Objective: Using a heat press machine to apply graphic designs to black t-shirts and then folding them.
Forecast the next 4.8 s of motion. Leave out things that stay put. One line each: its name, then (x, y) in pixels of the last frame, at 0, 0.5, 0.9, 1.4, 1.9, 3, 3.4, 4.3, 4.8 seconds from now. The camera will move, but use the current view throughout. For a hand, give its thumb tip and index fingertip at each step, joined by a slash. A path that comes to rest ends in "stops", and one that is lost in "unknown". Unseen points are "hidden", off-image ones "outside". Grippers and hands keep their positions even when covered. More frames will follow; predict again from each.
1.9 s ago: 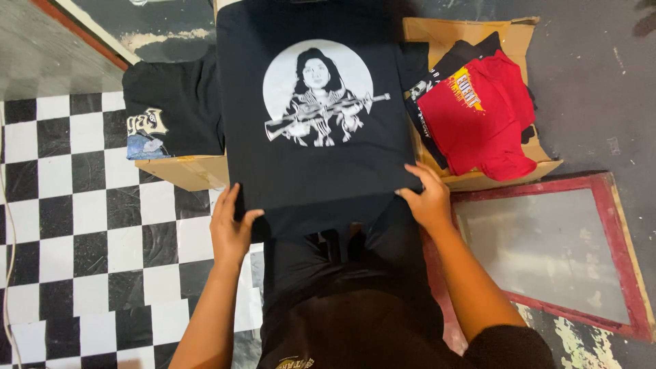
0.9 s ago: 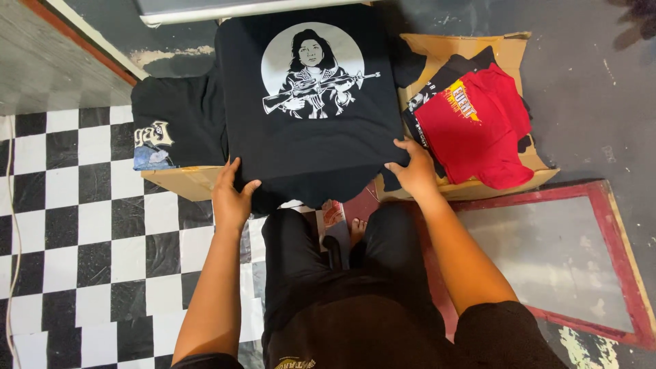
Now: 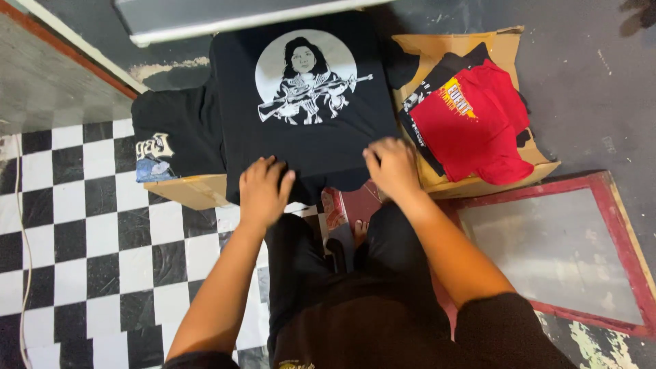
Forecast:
black t-shirt with white woman graphic: (305, 105) (303, 102) (301, 99) (308, 89) (316, 8) (316, 8) (316, 8) (316, 8) hidden
heat press upper platen with lever handle: hidden hidden hidden (314, 33) (314, 33) (314, 33) (324, 43) (328, 75) (320, 75)
left hand: (294, 175)/(283, 157) (298, 165)/(273, 137) (280, 175)/(267, 149) (318, 174)/(310, 148) (319, 173)/(308, 151) unknown
right hand: (365, 155)/(370, 143) (349, 145)/(364, 117) (360, 157)/(370, 130) (335, 175)/(339, 149) (347, 169)/(347, 145) outside unknown

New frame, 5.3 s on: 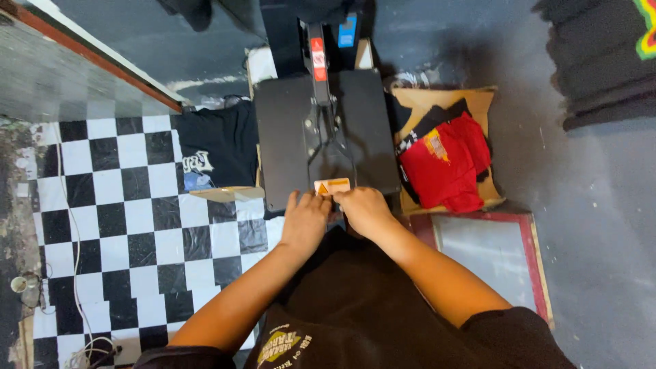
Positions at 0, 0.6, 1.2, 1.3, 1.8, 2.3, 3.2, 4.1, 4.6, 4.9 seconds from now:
heat press upper platen with lever handle: (324, 138) (327, 146) (327, 143) (327, 144) (326, 145) (327, 146) (328, 144) (326, 141) (329, 123) (335, 130)
left hand: (323, 213)/(327, 199) (324, 215)/(327, 207) (323, 216)/(327, 208) (323, 215)/(327, 208) (322, 215)/(327, 207) (323, 214)/(327, 206) (325, 211)/(329, 202) (327, 214)/(330, 204) (334, 203)/(329, 185) (337, 115)/(324, 90)
right hand: (345, 206)/(340, 202) (345, 209)/(341, 206) (343, 209)/(341, 206) (343, 208)/(340, 206) (343, 208)/(340, 206) (343, 209)/(340, 207) (343, 215)/(338, 201) (347, 215)/(348, 205) (356, 199)/(357, 183) (358, 106)/(373, 82)

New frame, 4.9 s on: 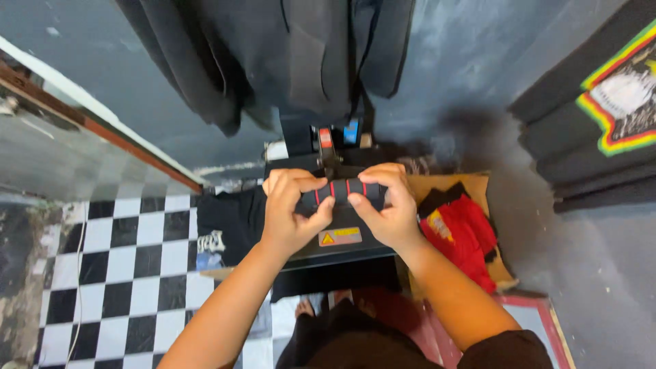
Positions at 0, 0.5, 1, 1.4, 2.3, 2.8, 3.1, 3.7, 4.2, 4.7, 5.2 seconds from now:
black t-shirt with white woman graphic: (334, 277) (334, 277) (334, 277) (334, 277) (334, 277) (313, 272) (309, 271) (314, 275) (316, 286) (317, 280) (319, 267)
heat press upper platen with lever handle: (333, 210) (337, 193) (332, 187) (323, 202) stops
left hand: (333, 204)/(322, 184) (332, 133)/(321, 114) (321, 137)/(299, 104) (303, 271)/(292, 263) (280, 300)/(270, 284) (249, 308)/(249, 307) (255, 297)/(255, 293) (262, 307)/(247, 282) (246, 297)/(239, 282) (254, 306)/(238, 289) (245, 309)/(249, 306)
right hand: (351, 197)/(364, 179) (352, 127)/(363, 108) (352, 132)/(368, 105) (355, 258)/(363, 250) (367, 297)/(375, 280) (392, 295)/(392, 291) (368, 290)/(385, 274) (401, 284)/(404, 275) (390, 287)/(399, 275) (385, 297)/(391, 288) (413, 304)/(414, 299)

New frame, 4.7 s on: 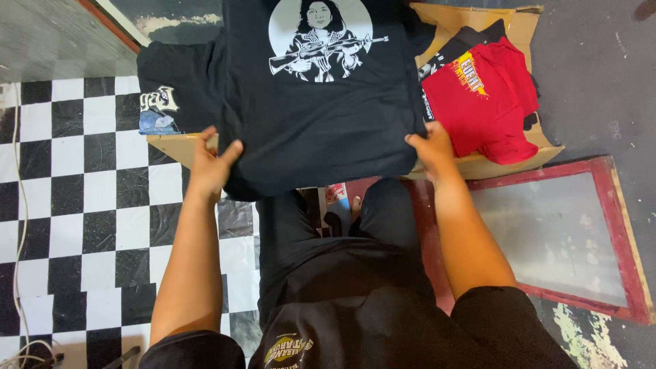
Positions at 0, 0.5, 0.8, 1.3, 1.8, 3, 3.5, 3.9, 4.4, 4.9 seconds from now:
black t-shirt with white woman graphic: (321, 80) (322, 80) (319, 79) (317, 62) (318, 63) (322, 100) (326, 98) (325, 96) stops
left hand: (238, 144)/(217, 128) (229, 160)/(235, 162) (230, 163)/(221, 158) (289, 145)/(276, 118) (249, 130)/(235, 132) (254, 172)/(223, 155) (316, 128)/(301, 99) (314, 127)/(301, 98) (298, 139)/(282, 112) (268, 199)/(240, 171)
right hand: (407, 135)/(415, 125) (439, 154)/(439, 153) (428, 146)/(441, 132) (360, 132)/(369, 106) (396, 117)/(410, 111) (391, 166)/(406, 146) (360, 132)/(371, 105) (335, 132)/(349, 103) (387, 139)/(404, 113) (394, 183)/(414, 155)

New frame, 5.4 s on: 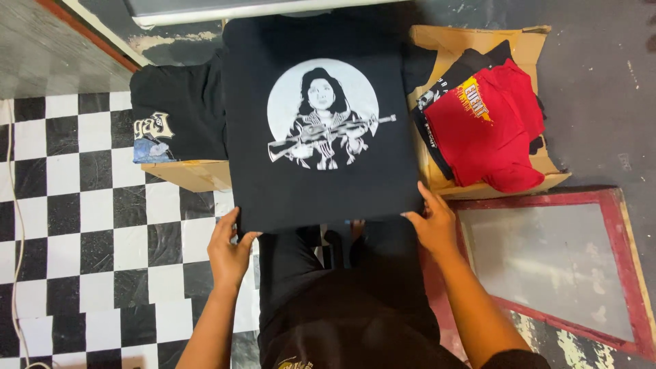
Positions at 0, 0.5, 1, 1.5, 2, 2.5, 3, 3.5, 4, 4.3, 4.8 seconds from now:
black t-shirt with white woman graphic: (322, 123) (314, 89) (316, 99) (321, 138) (325, 168) (326, 167) (323, 155) (310, 52) outside stops
left hand: (258, 231)/(237, 208) (256, 181)/(231, 157) (257, 180)/(230, 155) (240, 193)/(217, 175) (223, 153)/(202, 126) (221, 149)/(206, 127) (231, 211)/(231, 194) (303, 144)/(294, 119) (310, 124)/(299, 100) (318, 82)/(306, 66) outside
right hand: (404, 216)/(419, 184) (395, 165)/(413, 133) (395, 161)/(412, 136) (428, 165)/(437, 160) (445, 140)/(459, 121) (439, 145)/(449, 124) (423, 179)/(426, 166) (347, 149)/(355, 122) (349, 132)/(352, 107) (355, 85)/(357, 59) outside

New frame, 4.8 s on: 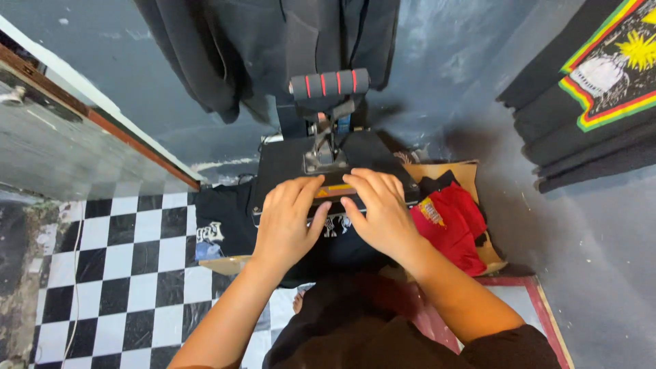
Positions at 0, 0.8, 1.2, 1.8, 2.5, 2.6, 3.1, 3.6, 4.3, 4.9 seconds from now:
heat press upper platen with lever handle: (330, 172) (336, 193) (336, 189) (332, 206) (329, 215) stops
left hand: (326, 208)/(319, 179) (327, 123)/(323, 84) (321, 117)/(321, 83) (331, 260)/(335, 238) (331, 280)/(330, 278) (327, 277)/(330, 275) (333, 278)/(331, 274) (328, 277)/(331, 273) stops
right hand: (344, 204)/(346, 179) (334, 127)/(332, 84) (338, 119)/(332, 81) (361, 254)/(348, 230) (349, 276)/(345, 272) (349, 277)/(345, 273) (349, 272)/(343, 266) stops

